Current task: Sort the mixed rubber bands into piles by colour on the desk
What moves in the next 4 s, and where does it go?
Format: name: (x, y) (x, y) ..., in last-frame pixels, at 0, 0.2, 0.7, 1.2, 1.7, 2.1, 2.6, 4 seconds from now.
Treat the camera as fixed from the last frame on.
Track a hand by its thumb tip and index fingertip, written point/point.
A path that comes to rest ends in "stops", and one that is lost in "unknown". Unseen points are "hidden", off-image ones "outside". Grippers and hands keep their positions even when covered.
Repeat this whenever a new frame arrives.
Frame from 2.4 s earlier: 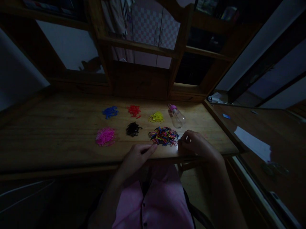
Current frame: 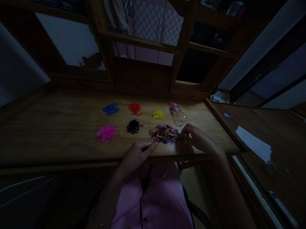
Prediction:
blue rubber band: hidden hidden (179, 136) (179, 131) (171, 127) (172, 127) (172, 128) (115, 108)
right hand: (185, 136)/(182, 137) (183, 137)/(180, 137) (182, 140)/(182, 139) (182, 132)/(180, 131) (177, 129)/(172, 127) (176, 129)/(173, 128) (175, 131)/(173, 130) (118, 110)/(117, 110)

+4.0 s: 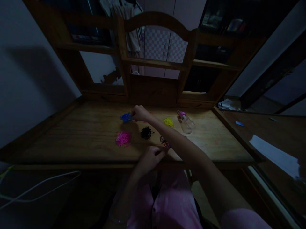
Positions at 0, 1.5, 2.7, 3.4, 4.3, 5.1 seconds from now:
blue rubber band: hidden (166, 133) (166, 134) (167, 133) (139, 118) (138, 119)
right hand: (133, 118)/(132, 118) (172, 134)/(171, 132) (173, 137)/(171, 137) (173, 136)/(170, 133) (139, 118)/(139, 119) (193, 100)/(191, 106)

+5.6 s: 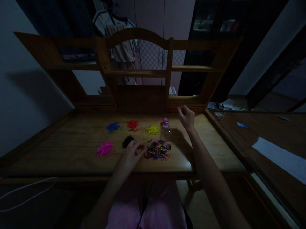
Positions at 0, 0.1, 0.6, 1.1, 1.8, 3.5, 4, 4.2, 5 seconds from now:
left hand: (145, 148)/(145, 146) (145, 149)/(145, 149) (147, 142)/(145, 140) (150, 140)/(150, 142) (128, 140)/(130, 138) unknown
right hand: (177, 109)/(176, 112) (169, 116)/(168, 116) (168, 125)/(165, 124) (170, 119)/(168, 118) (173, 115)/(172, 114) (175, 112)/(174, 115) stops

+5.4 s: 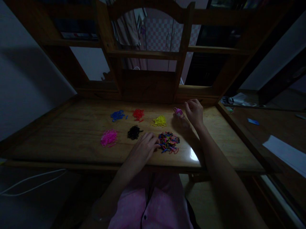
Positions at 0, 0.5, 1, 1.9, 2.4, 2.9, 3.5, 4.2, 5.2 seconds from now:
blue rubber band: hidden hidden hidden (157, 146) (115, 113) hidden hidden hidden hidden
left hand: (159, 145)/(160, 146) (162, 148)/(163, 149) (163, 152)/(166, 154) (159, 145)/(158, 146) (119, 113)/(117, 113) (129, 115)/(126, 112) (151, 133)/(153, 131) (149, 139)/(155, 136) (153, 139)/(161, 138)

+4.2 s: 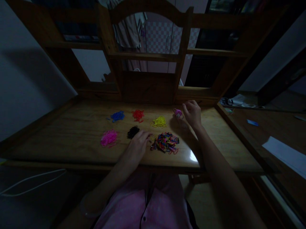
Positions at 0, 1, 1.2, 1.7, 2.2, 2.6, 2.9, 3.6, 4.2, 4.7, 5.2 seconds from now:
yellow rubber band: hidden hidden (156, 133) (156, 122) hidden hidden hidden hidden hidden hidden hidden
black rubber band: hidden hidden hidden (150, 141) (150, 141) (153, 141) (156, 141) (137, 131) hidden hidden hidden
left hand: (149, 140)/(154, 137) (153, 139)/(160, 138) (152, 140)/(158, 140) (154, 126)/(158, 126) (149, 135)/(154, 133) (151, 141)/(153, 140) (156, 142)/(157, 141) (136, 130)/(135, 131) (160, 136)/(162, 136) (160, 135)/(161, 134) (160, 138)/(161, 135)

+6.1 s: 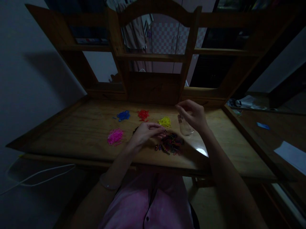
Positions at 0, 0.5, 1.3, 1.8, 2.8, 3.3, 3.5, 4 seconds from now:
pink rubber band: (165, 130) (156, 128) (114, 134) hidden hidden hidden hidden hidden
yellow rubber band: (166, 132) (159, 125) (147, 131) hidden hidden hidden hidden hidden
left hand: (167, 129)/(166, 130) (155, 127)/(157, 125) (113, 136)/(112, 132) (132, 148)/(141, 144) (179, 140)/(182, 141) (178, 138)/(179, 140) (179, 136)/(181, 137) (182, 142)/(181, 142)
right hand: (179, 109)/(177, 110) (162, 124)/(159, 123) (152, 129)/(150, 130) (171, 102)/(168, 103) (193, 106)/(190, 110) stops

